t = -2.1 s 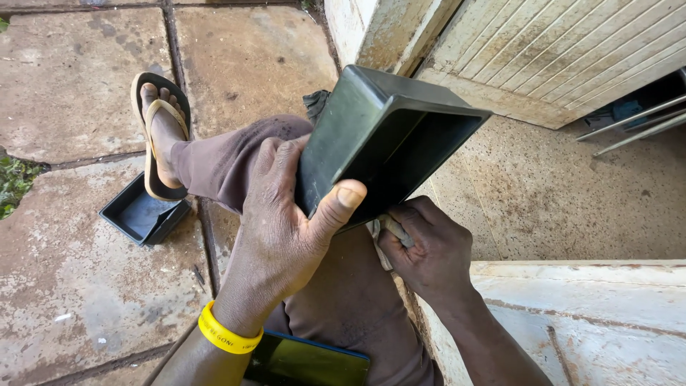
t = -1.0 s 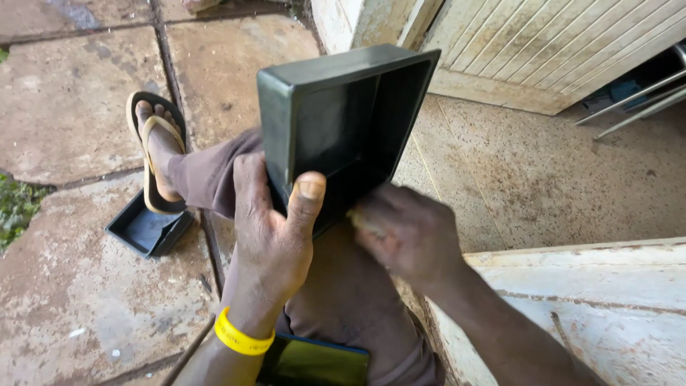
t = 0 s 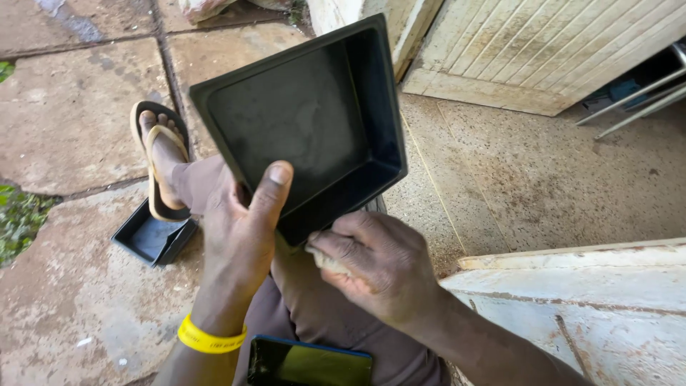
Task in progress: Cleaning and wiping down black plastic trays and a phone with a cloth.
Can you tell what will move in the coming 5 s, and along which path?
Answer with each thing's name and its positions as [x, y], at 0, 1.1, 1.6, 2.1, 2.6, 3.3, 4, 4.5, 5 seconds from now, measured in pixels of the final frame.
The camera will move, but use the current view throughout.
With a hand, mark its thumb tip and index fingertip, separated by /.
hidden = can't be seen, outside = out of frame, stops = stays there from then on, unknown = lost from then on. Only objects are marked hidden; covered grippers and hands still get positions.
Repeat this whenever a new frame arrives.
black square plastic tray: [305, 127] [311, 142] [326, 144] [330, 156] [317, 149] [319, 153] [315, 141] [305, 145] [293, 167]
beige-grey wiping cloth: [324, 257] [407, 216] [406, 228] [408, 202] [400, 179] [405, 126] [441, 241] [405, 230] [408, 234]
left hand: [280, 166]/[279, 147] [278, 176]/[280, 155] [293, 209]/[227, 124] [291, 213]/[236, 133] [286, 211]/[238, 127] [289, 214]/[248, 128] [274, 203]/[265, 149] [296, 205]/[274, 170] [169, 162]/[184, 116]
right hand: [318, 268]/[315, 243] [400, 201]/[400, 181] [401, 180]/[400, 180] [402, 152]/[403, 153] [405, 128]/[413, 134] [408, 69]/[417, 74] [454, 177]/[433, 192] [414, 190]/[407, 165] [403, 195]/[404, 172]

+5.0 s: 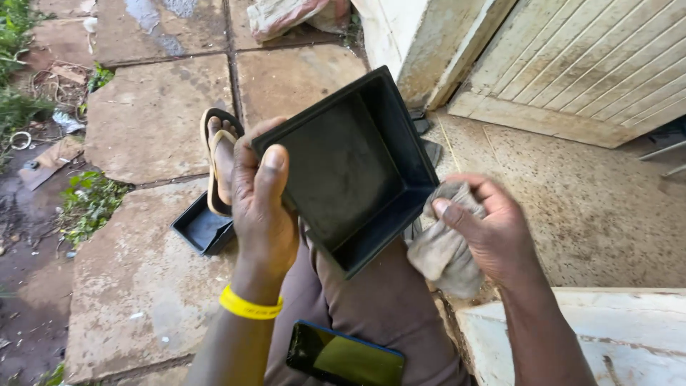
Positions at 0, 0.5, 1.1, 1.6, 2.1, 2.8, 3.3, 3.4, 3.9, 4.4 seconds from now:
black square plastic tray: [345, 172] [380, 166] [387, 167] [385, 168] [375, 182] [373, 173] [400, 165] [410, 188] [406, 180] [422, 174]
beige-grey wiping cloth: [448, 244] [375, 296] [370, 291] [374, 295] [454, 274] [454, 258] [517, 222] [507, 212] [475, 208] [462, 241]
left hand: [242, 160]/[258, 122] [307, 152]/[313, 130] [306, 154]/[316, 141] [309, 153]/[314, 140] [306, 157]/[309, 146] [316, 161]/[315, 151] [318, 220]/[300, 161] [327, 229]/[320, 152] [418, 254]/[325, 108] [374, 229]/[347, 115]
right hand: [445, 206]/[447, 185] [353, 281]/[360, 269] [336, 269]/[348, 260] [350, 287]/[368, 278] [450, 265]/[444, 243] [442, 234]/[439, 222] [517, 190]/[533, 185] [511, 176]/[529, 170] [477, 158]/[487, 148] [411, 233]/[415, 213]

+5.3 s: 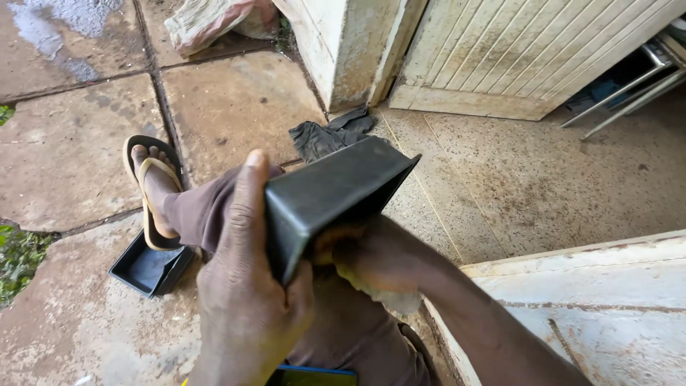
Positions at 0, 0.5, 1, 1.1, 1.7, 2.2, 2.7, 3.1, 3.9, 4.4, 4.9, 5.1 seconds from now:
black square plastic tray: [334, 198] [346, 212] [350, 205] [354, 202] [356, 216] [334, 207] [317, 206] [319, 204] [317, 204] [335, 205] [340, 215] [333, 210]
beige-grey wiping cloth: [386, 292] hidden hidden hidden hidden hidden [322, 285] [282, 248] [303, 290] [322, 293] [330, 298] [346, 294]
left hand: [294, 260]/[248, 159] [288, 262]/[240, 172] [300, 257]/[247, 165] [300, 259]/[254, 166] [291, 262]/[248, 180] [288, 229]/[222, 160] [228, 211]/[244, 167] [220, 203]/[235, 162] [215, 184]/[230, 153] [269, 211]/[239, 154] [296, 212]/[239, 154] [303, 213]/[239, 161]
right hand: [339, 251]/[325, 246] [339, 251]/[345, 241] [310, 299]/[313, 279] [327, 283]/[327, 269] [369, 278]/[361, 239] [297, 317]/[298, 308] [300, 196]/[298, 169] [268, 236]/[250, 206] [254, 191]/[247, 164] [278, 187]/[272, 156] [264, 185]/[260, 161] [261, 195]/[253, 169]

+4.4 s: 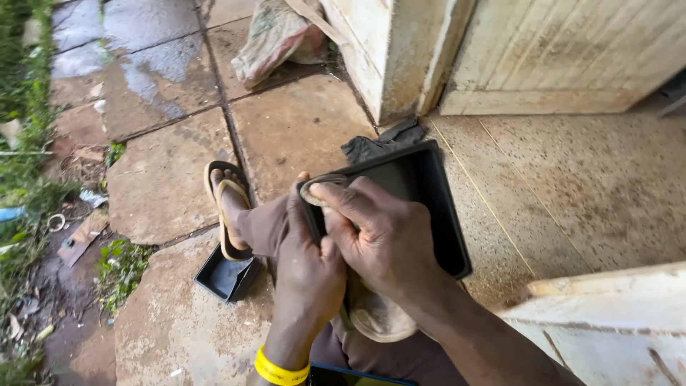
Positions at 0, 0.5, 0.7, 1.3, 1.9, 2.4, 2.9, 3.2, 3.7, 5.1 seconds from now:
black square plastic tray: [386, 220] [391, 229] [385, 225] [388, 227] [388, 227] [388, 222] [370, 230] [378, 235] [395, 238] [417, 242]
beige-grey wiping cloth: [375, 306] [383, 311] [398, 307] [385, 302] [383, 301] [384, 300] [432, 248] [441, 236] [454, 251] hidden
left hand: [325, 228]/[297, 178] [349, 228]/[297, 179] [356, 229]/[298, 184] [352, 226]/[299, 177] [354, 228]/[301, 181] [356, 228]/[298, 182] [331, 254]/[284, 187] [357, 263]/[305, 181] [371, 273]/[325, 190] [368, 259]/[366, 243]
right hand: [330, 207]/[323, 180] [318, 205]/[313, 184] [316, 215]/[308, 192] [311, 195]/[322, 181] [311, 195]/[324, 182] [314, 188]/[331, 180] [418, 144]/[427, 149] [434, 146]/[447, 159] [446, 171]/[442, 182] [409, 316]/[402, 299]

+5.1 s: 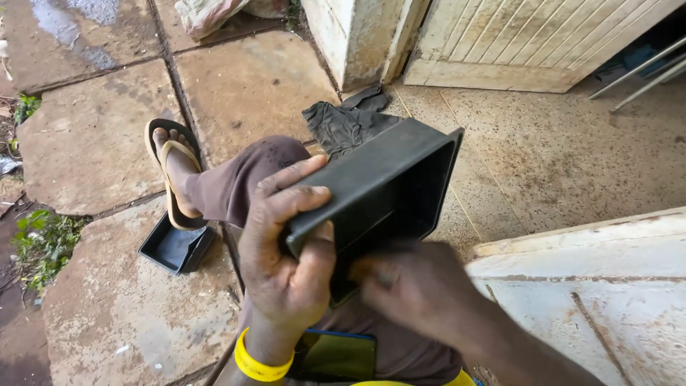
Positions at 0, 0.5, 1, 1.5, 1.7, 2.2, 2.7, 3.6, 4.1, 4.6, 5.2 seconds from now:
black square plastic tray: [377, 202] [341, 195] [336, 192] [349, 195] [350, 192] [349, 192] [357, 194] [349, 189] [347, 180] [354, 193] [350, 186]
beige-grey wiping cloth: hidden [381, 213] [383, 267] [377, 267] [376, 263] [334, 279] [336, 283] [346, 272] [352, 266] [381, 291] [392, 285]
left hand: [324, 221]/[323, 201] [290, 202]/[285, 177] [275, 178]/[274, 146] [287, 168]/[296, 139] [289, 169]/[298, 140] [288, 163]/[296, 141] [290, 165]/[300, 141] [285, 166]/[290, 140] [281, 170]/[284, 139] [284, 173]/[286, 142] [287, 177]/[290, 143]
right hand: [364, 280]/[357, 263] [391, 170]/[406, 158] [403, 276]/[376, 252] [380, 278]/[361, 259] [371, 274]/[360, 261] [338, 300]/[333, 281] [345, 298]/[336, 284] [340, 310]/[336, 296] [330, 279]/[330, 267] [366, 298]/[364, 285] [359, 295]/[354, 283]

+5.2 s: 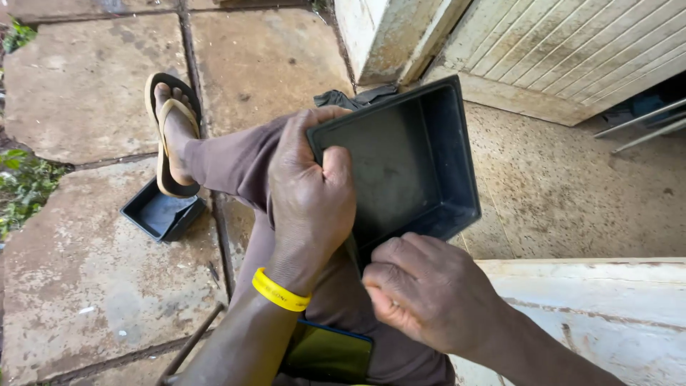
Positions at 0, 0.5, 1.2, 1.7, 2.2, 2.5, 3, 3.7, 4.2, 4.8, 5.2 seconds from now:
black square plastic tray: [397, 174] [396, 172] [404, 170] [437, 181] [444, 169] [452, 177] [461, 194] [427, 178] [416, 194] [407, 199] [400, 205]
beige-grey wiping cloth: [422, 283] [429, 280] [380, 251] [423, 226] [442, 250] [454, 265] [476, 290] [448, 320] [503, 260] [464, 255] [393, 154]
left hand: [332, 153]/[342, 117] [330, 158]/[340, 118] [310, 131]/[337, 120] [378, 174]/[375, 151] [414, 206]/[401, 171] [429, 217]/[414, 179] [410, 205]/[399, 171] [381, 179]/[377, 154] [358, 155]/[357, 136] [344, 161]/[344, 145] [347, 163]/[343, 145]
right hand: [385, 288]/[386, 276] [395, 283]/[398, 273] [353, 252]/[363, 239] [414, 242]/[425, 212] [362, 255]/[366, 232] [370, 270]/[367, 258] [440, 277]/[425, 271] [426, 298]/[413, 298] [548, 199]/[501, 192] [353, 219]/[343, 193] [385, 168]/[396, 150]

